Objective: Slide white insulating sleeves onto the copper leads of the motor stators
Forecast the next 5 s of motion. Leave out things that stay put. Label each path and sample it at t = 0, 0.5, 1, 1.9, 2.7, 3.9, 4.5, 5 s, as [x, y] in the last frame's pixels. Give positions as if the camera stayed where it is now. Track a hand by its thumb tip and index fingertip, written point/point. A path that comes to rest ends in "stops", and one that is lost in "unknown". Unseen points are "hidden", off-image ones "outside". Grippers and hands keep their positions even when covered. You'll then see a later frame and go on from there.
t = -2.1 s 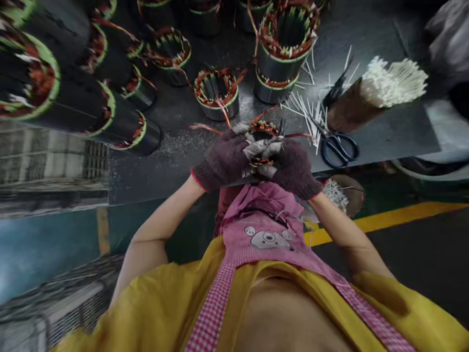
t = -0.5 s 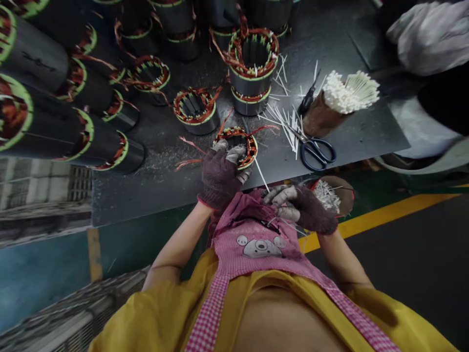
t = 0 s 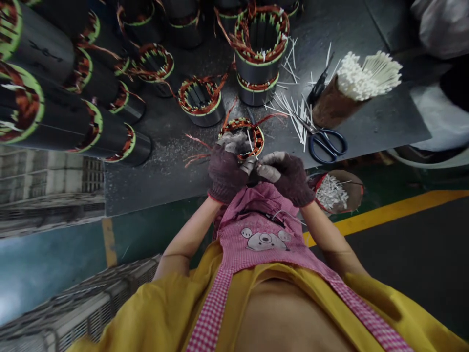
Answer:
thin white plastic strip: [251, 143] [258, 158] [256, 159] hidden hidden [288, 120] [289, 119] [289, 123]
left hand: [252, 156]/[244, 139] [252, 154]/[254, 155] [252, 155]/[251, 156] [255, 153]/[254, 153] [261, 156]/[246, 140] [256, 163]/[249, 161] [255, 164]/[247, 161] [248, 162]/[241, 160]
right hand: [256, 169]/[257, 169] [260, 162]/[260, 166] [258, 163]/[260, 167] [270, 146]/[267, 147] unknown

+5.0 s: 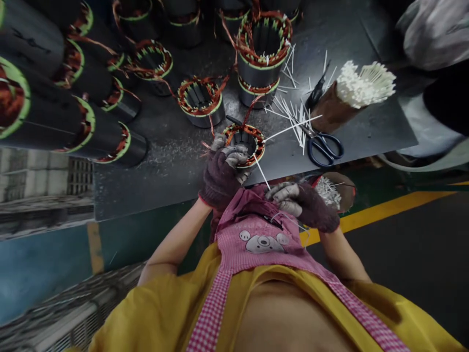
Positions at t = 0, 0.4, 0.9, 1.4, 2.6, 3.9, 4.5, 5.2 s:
thin white plastic strip: [292, 127] [291, 125] [291, 125] [292, 125] [292, 130] [262, 106] [248, 97] [249, 97]
thin white plastic strip: [262, 173] [249, 145] [256, 165] [257, 165] hidden [243, 130] [238, 132] [239, 133]
thin white plastic strip: hidden hidden hidden hidden hidden hidden [265, 178] [259, 165]
left hand: [249, 165]/[242, 162] [249, 168]/[246, 161] [252, 160]/[252, 160] [253, 163]/[253, 164] [269, 155]/[259, 141] [255, 167]/[254, 157] [256, 168]/[253, 157] [254, 160]/[253, 159]
right hand: [279, 206]/[273, 207] [259, 178]/[256, 179] [260, 171]/[260, 171] [255, 164]/[257, 167] [276, 142]/[271, 135] [297, 165]/[285, 162] [283, 211]/[279, 210] [259, 169]/[259, 172]

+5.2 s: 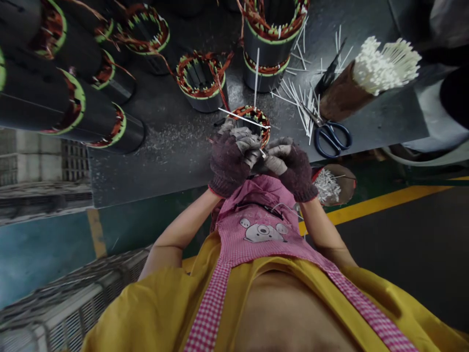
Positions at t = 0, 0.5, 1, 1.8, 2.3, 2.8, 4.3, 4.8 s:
copper-wound motor stator: [248, 130] [248, 130] [248, 129] [247, 128] [249, 131] [248, 129] [242, 128] outside
dark blue-handled scissors: [326, 133] [326, 133] [326, 133] [326, 131] [308, 150] [306, 125] [312, 129] [312, 129]
thin white plastic strip: [264, 154] [263, 149] [284, 152] [280, 120] [276, 116] hidden hidden hidden
left hand: [259, 148]/[257, 147] [258, 149]/[259, 149] [260, 152]/[258, 145] [259, 144]/[257, 139] [266, 153]/[261, 144] [258, 153]/[258, 147] [190, 124]/[194, 125] [196, 125]/[199, 126]
right hand: [265, 157]/[264, 161] [261, 151]/[261, 152] [271, 151]/[266, 147] [325, 143]/[331, 143] [304, 162]/[312, 146] [307, 139]/[317, 128] [234, 155]/[245, 148] [275, 1]/[290, 8]

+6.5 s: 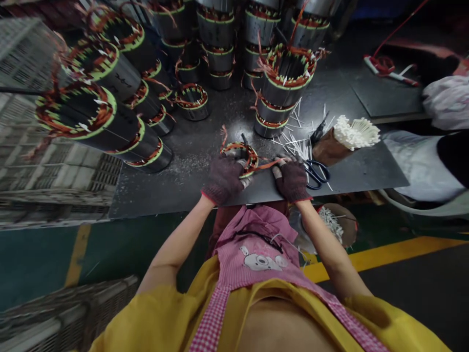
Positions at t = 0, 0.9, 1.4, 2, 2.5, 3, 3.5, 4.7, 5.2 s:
copper-wound motor stator: [239, 161] [254, 171] [255, 171] [258, 168] [254, 165] stops
thin white plastic strip: hidden hidden hidden hidden hidden [292, 166] [273, 187] [267, 178] [266, 178]
left hand: [249, 176]/[246, 165] [223, 144]/[229, 154] [259, 194]/[260, 171] [257, 186]/[262, 170] [262, 182]/[259, 172] [264, 183]/[259, 168] [262, 182]/[259, 167] [264, 178]/[263, 178] [263, 181]/[262, 177]
right hand: [274, 168]/[272, 160] [252, 189]/[251, 178] unknown

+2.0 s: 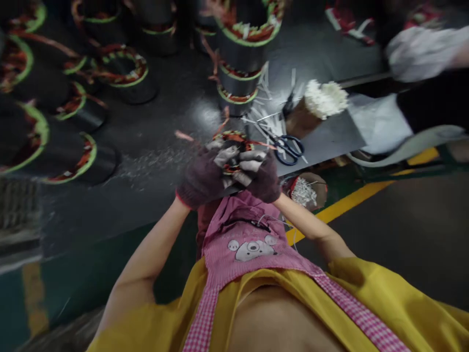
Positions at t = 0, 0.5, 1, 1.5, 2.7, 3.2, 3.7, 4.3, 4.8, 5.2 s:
thin white plastic strip: hidden hidden [271, 147] [253, 174] [246, 164] [245, 164] [261, 152] [286, 147] [274, 132] [280, 136]
left hand: [236, 174]/[239, 156] [241, 168]/[236, 159] [243, 169]/[235, 154] [241, 169]/[235, 152] [243, 164]/[241, 165] [241, 167]/[241, 163] [250, 168]/[242, 160] [226, 171]/[236, 173] [244, 175]/[243, 172] [240, 174]/[238, 168]
right hand: [237, 173]/[240, 170] [320, 119]/[320, 118] [281, 183]/[275, 184] [266, 195]/[262, 194] [245, 168]/[247, 170] [251, 171]/[247, 169] unknown

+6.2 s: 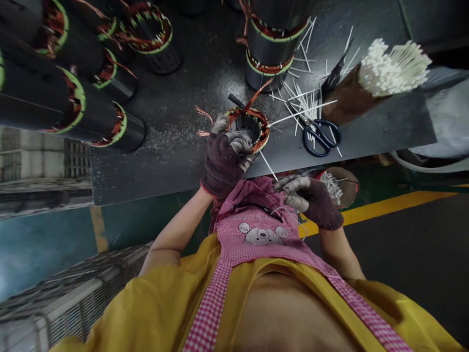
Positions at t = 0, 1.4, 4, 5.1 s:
thin white plastic strip: [302, 112] [301, 113] [252, 86] [250, 78]
thin white plastic strip: [269, 166] [259, 153] [240, 111] [249, 109]
left hand: [253, 156]/[245, 153] [255, 148]/[254, 150] [256, 151]/[259, 142] [250, 155]/[251, 138]
right hand: [281, 200]/[283, 196] [259, 152]/[260, 158] [370, 115]/[369, 110] [284, 202]/[284, 195]

